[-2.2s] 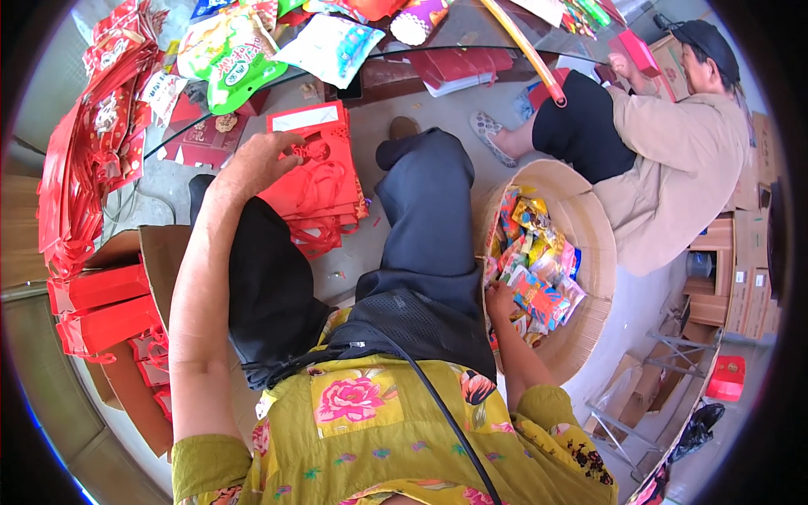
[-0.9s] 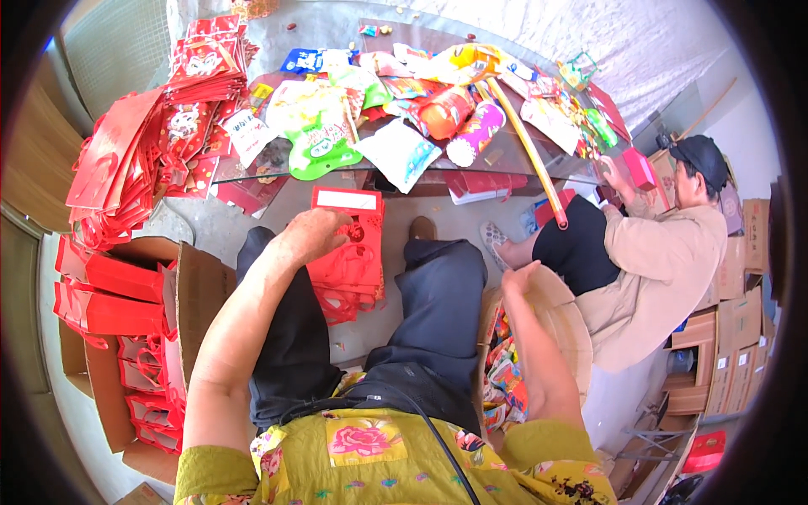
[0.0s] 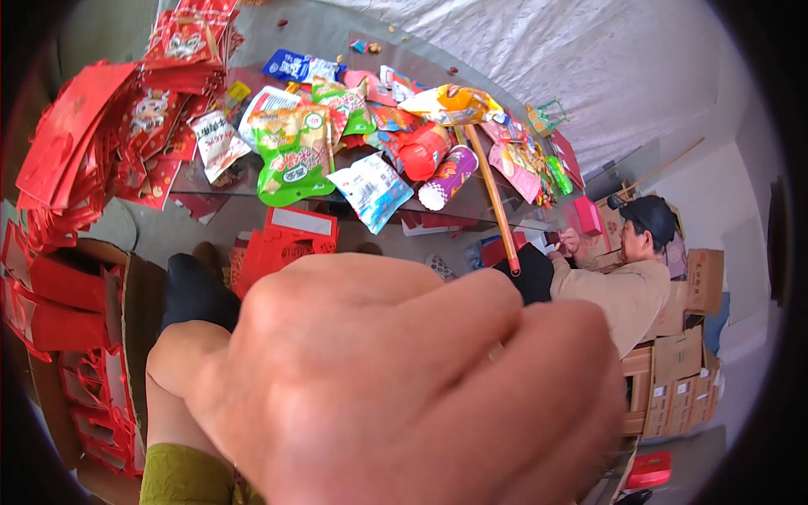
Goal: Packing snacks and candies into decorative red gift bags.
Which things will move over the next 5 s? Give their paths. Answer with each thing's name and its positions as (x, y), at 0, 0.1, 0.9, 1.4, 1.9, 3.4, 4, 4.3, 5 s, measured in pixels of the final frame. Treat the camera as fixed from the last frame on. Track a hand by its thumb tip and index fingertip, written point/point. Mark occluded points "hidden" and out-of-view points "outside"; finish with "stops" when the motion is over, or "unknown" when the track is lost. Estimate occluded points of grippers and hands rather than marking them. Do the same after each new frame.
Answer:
left hand: (526, 433)/(582, 425) (513, 461)/(565, 457) (466, 488)/(514, 485) (475, 475)/(518, 468) (515, 488)/(555, 474) (528, 472)/(556, 452) (567, 457)/(589, 434) (578, 461)/(596, 439) (570, 478)/(586, 458)

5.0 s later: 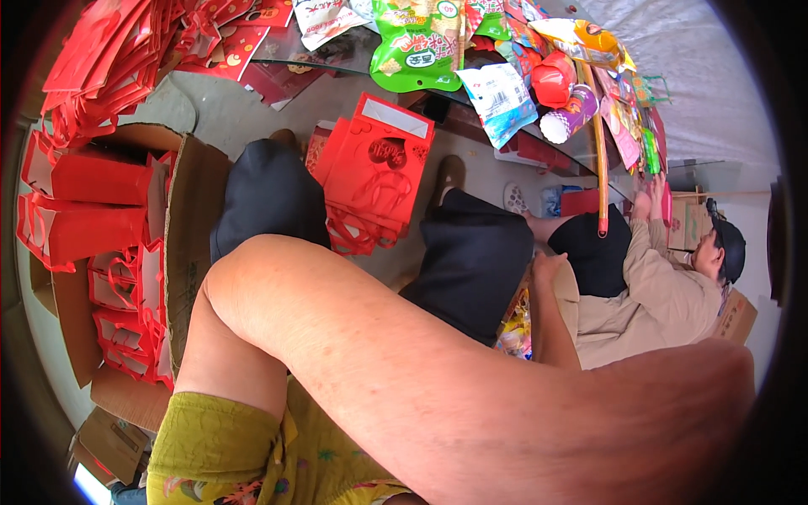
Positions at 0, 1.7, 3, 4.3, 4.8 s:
left hand: (651, 479)/(672, 463) outside/(632, 488) (663, 481)/(671, 455) unknown

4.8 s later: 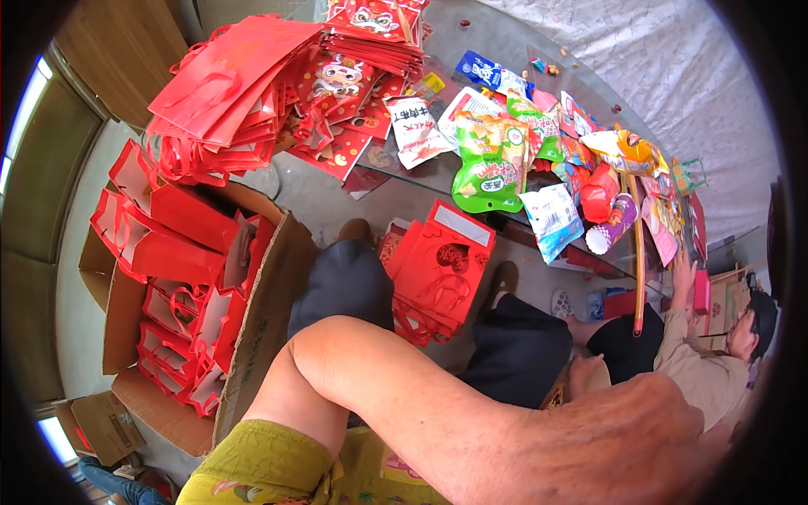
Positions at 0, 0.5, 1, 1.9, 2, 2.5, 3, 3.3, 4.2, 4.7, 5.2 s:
yellow snack bag: hidden hidden hidden (574, 407) (574, 407) (574, 407) (563, 397) (557, 399) (568, 414) (661, 359) (558, 134)
right hand: (575, 356)/(601, 354) (575, 355)/(601, 353) (573, 354)/(600, 353) (566, 348)/(595, 346) (567, 346)/(596, 345) (574, 351)/(592, 352) (541, 409)/(553, 406) (551, 418)/(555, 421) (574, 419)/(570, 418) (664, 386)/(667, 370) (591, 243)/(576, 231)

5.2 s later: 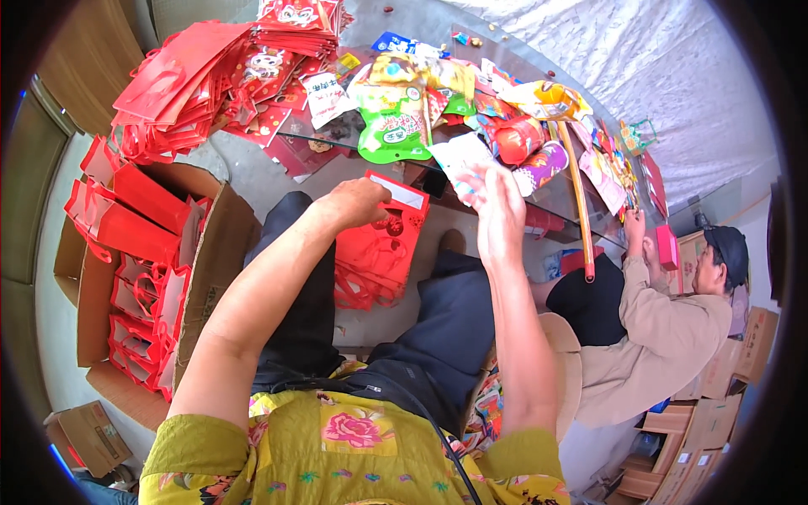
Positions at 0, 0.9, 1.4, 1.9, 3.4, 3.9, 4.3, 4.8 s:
blue and orange snack bag: (494, 426) (494, 426) (494, 426) (509, 409) (441, 146) stops
white and light blue snack bag: (461, 160) (461, 160) (461, 160) (461, 160) (461, 160) (461, 160) (487, 179) (489, 155)
left hand: (383, 217)/(384, 201) (376, 216)/(384, 203) (374, 215)/(382, 204) (375, 216)/(383, 205) (461, 203)/(447, 200) (460, 218)/(441, 222) (449, 217)/(434, 217) (433, 201)/(422, 200)
right hand: (499, 173)/(484, 166) (510, 431)/(520, 425) (500, 438)/(505, 442) (525, 419)/(525, 420) (549, 210)/(561, 212) (538, 195)/(559, 184) (483, 220)/(499, 193) (465, 181)/(453, 148)

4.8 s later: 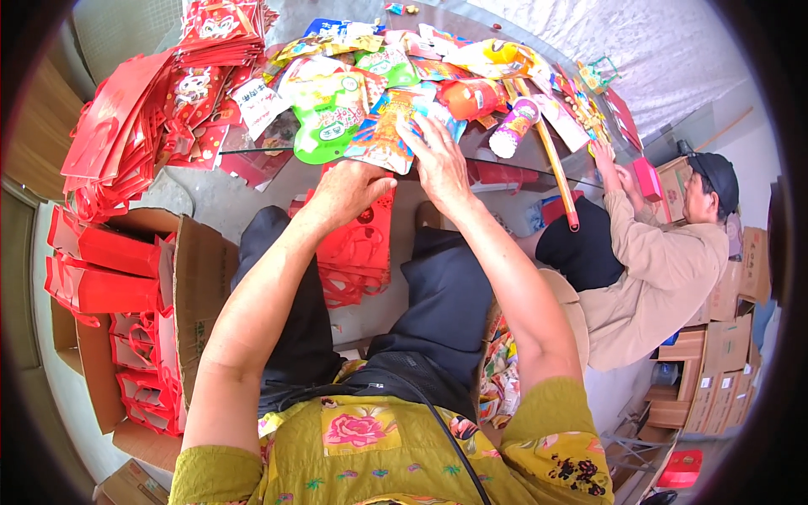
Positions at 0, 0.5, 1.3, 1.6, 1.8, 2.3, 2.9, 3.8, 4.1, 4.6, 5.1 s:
blue and orange snack bag: (391, 128) (387, 116) (381, 106) (379, 117) stops
white and light blue snack bag: (443, 122) (437, 101) (436, 102) (433, 123) stops
left hand: (393, 184)/(383, 184) (363, 156)/(357, 154) (344, 143)/(337, 124) (340, 145)/(333, 127) (328, 146)/(330, 132) (309, 153)/(312, 143) (312, 163)/(314, 153) (314, 173)/(316, 165) unknown
right hand: (424, 155)/(403, 124) (416, 139)/(394, 113) (418, 136)/(399, 107) (492, 195)/(491, 165) (554, 276)/(563, 256) (500, 381)/(512, 377) (468, 395)/(477, 383) (452, 385)/(461, 377) (452, 380)/(461, 373) (434, 374)/(439, 367) (443, 373)/(444, 364)

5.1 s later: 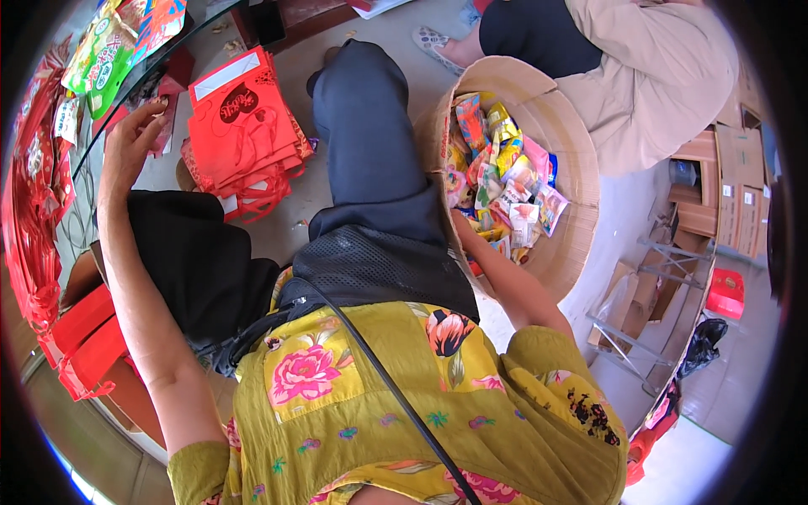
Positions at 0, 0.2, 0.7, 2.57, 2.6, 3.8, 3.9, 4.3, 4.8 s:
small white and red snack packet: (516, 192) (516, 192) (516, 192) hidden hidden (510, 191) (510, 189) (499, 181) (494, 254)
left hand: (160, 120)/(162, 106) (161, 120)/(163, 108) (165, 122)/(167, 108) (186, 116)/(182, 99) (183, 118)/(181, 102) (173, 124)/(175, 111) stops
right hand: (433, 221)/(430, 210) (438, 223)/(443, 212) (459, 208)/(467, 206) (477, 30)/(473, 20) (495, 55)/(492, 45) (502, 202)/(523, 190) (503, 200)/(525, 190) (497, 191)/(504, 181) (504, 254)/(503, 244)

